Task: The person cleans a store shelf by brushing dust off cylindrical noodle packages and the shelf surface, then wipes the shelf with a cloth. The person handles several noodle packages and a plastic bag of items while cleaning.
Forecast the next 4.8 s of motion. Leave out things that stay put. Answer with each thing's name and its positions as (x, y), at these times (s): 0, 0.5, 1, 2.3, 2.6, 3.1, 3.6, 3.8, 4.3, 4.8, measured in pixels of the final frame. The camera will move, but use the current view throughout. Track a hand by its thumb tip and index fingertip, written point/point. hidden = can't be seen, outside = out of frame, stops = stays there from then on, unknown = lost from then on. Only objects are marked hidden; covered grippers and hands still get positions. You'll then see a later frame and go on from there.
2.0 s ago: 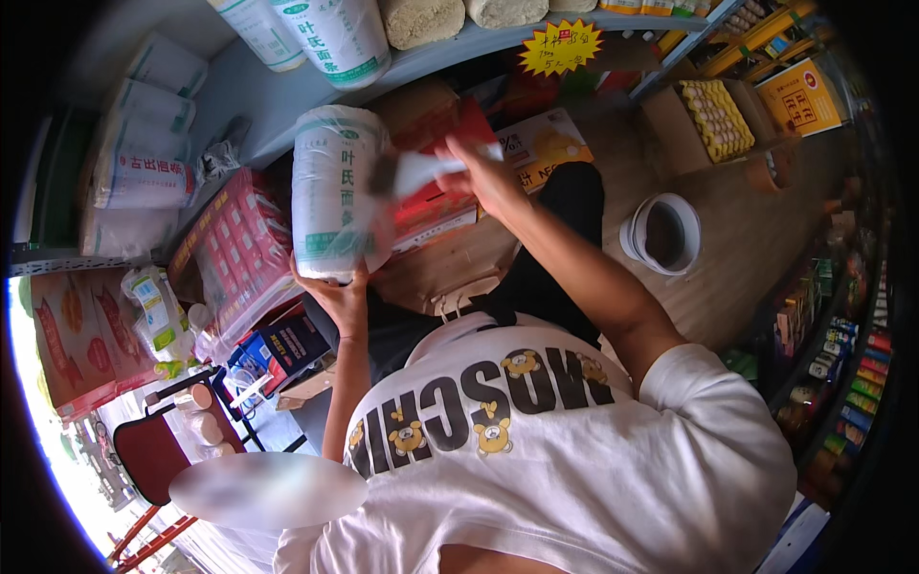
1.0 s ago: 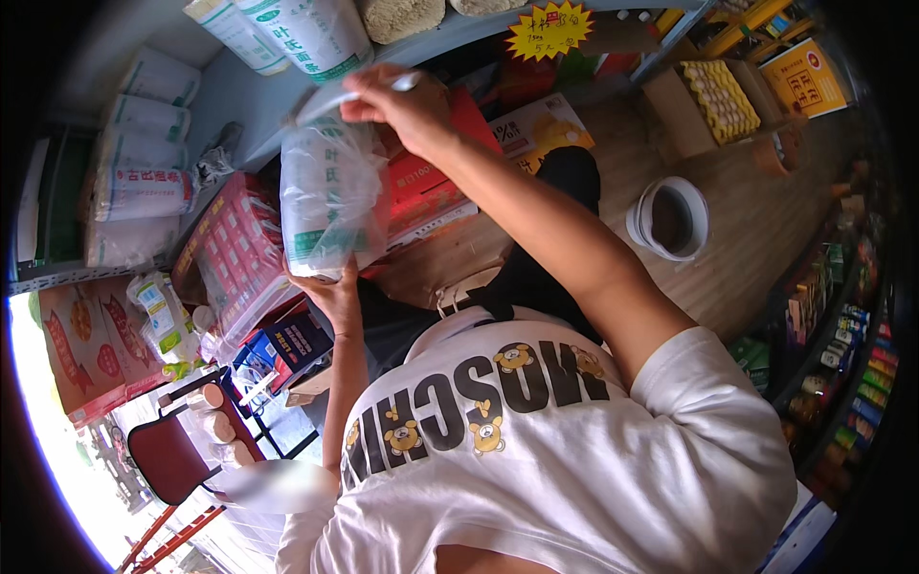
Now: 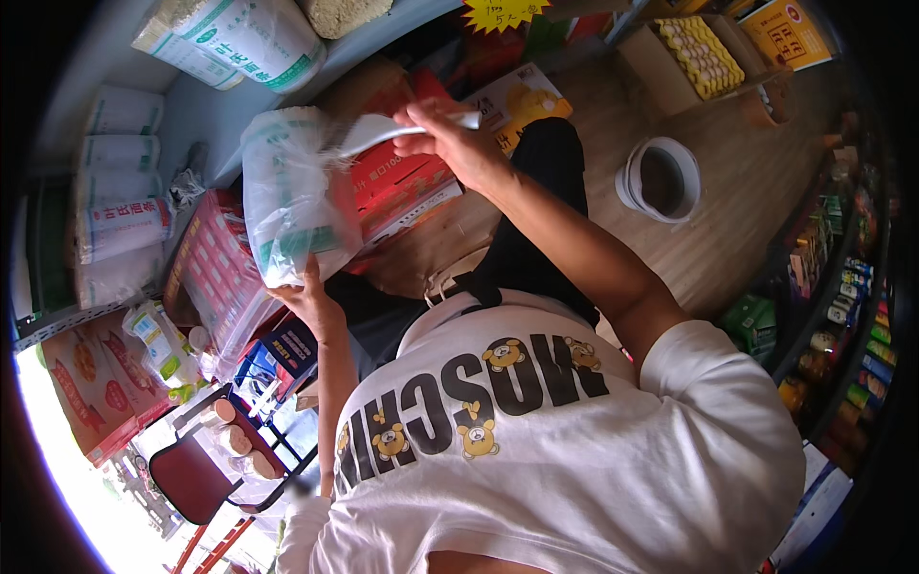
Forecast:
white-handled dusting brush: (391, 131) (353, 146) (326, 122) (340, 111) (366, 83) (327, 98) (381, 85) (316, 129) (394, 109) (394, 138)
left hand: (310, 255)/(273, 256) (277, 260)/(269, 247) unknown
right hand: (417, 118)/(403, 124) (365, 136)/(349, 140) (346, 97)/(337, 102) (346, 95)/(337, 101) (345, 87)/(353, 82) (327, 75)/(317, 86) (360, 91)/(362, 86) (306, 125)/(301, 129) (377, 105)/(378, 104) (387, 126)/(387, 134)

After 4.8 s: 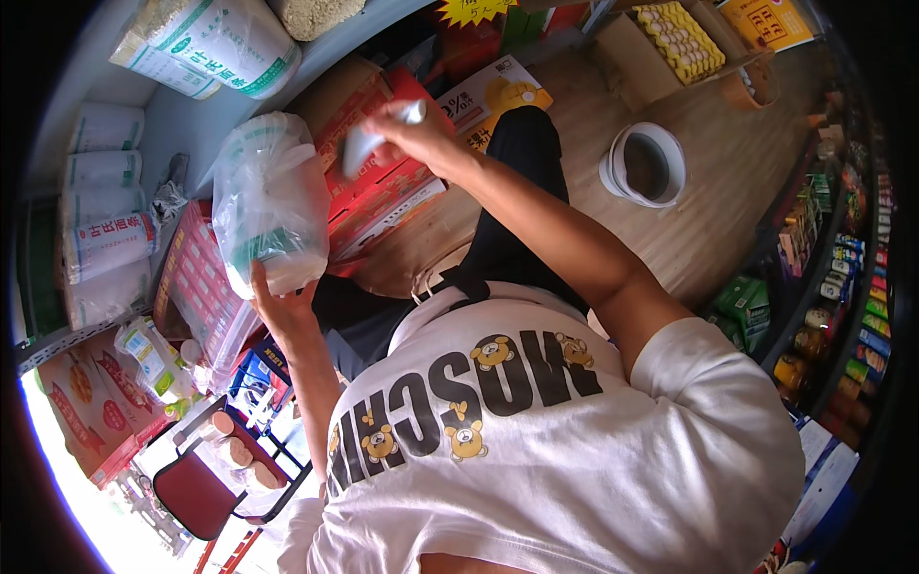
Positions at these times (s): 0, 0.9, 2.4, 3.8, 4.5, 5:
white-handled dusting brush: (373, 136) (316, 105) (257, 164) (354, 90) (338, 157) (359, 135)
right hand: (366, 125)/(366, 133) (311, 104)/(308, 98) (246, 176)/(245, 169) (352, 82)/(342, 82) (341, 163)/(329, 161) (357, 148)/(346, 141)

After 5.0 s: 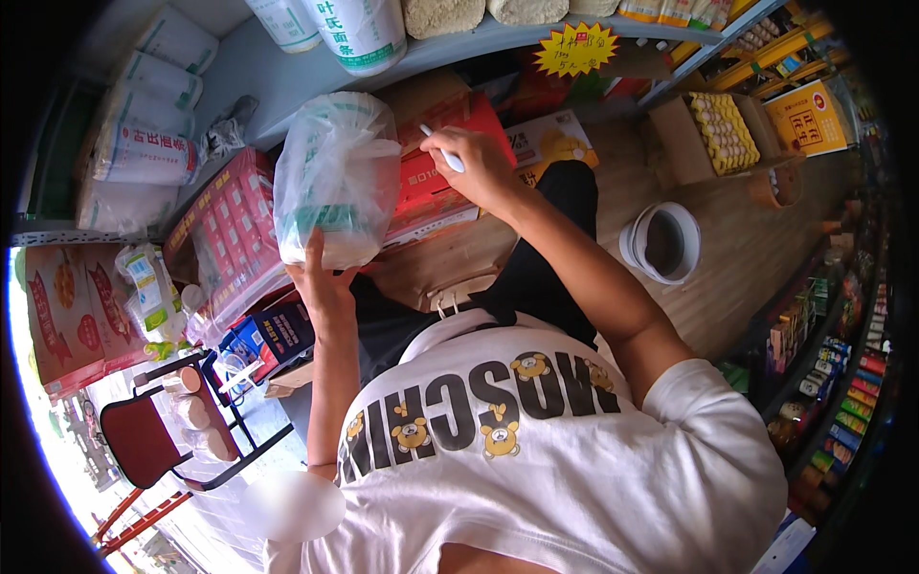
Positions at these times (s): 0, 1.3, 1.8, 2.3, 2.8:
white-handled dusting brush: (438, 145) (387, 165) (418, 144) (406, 117) (470, 143)
right hand: (432, 156)/(425, 147) (388, 180)/(374, 167) (411, 156)/(400, 143) (404, 130)/(396, 118) (498, 128)/(490, 129)

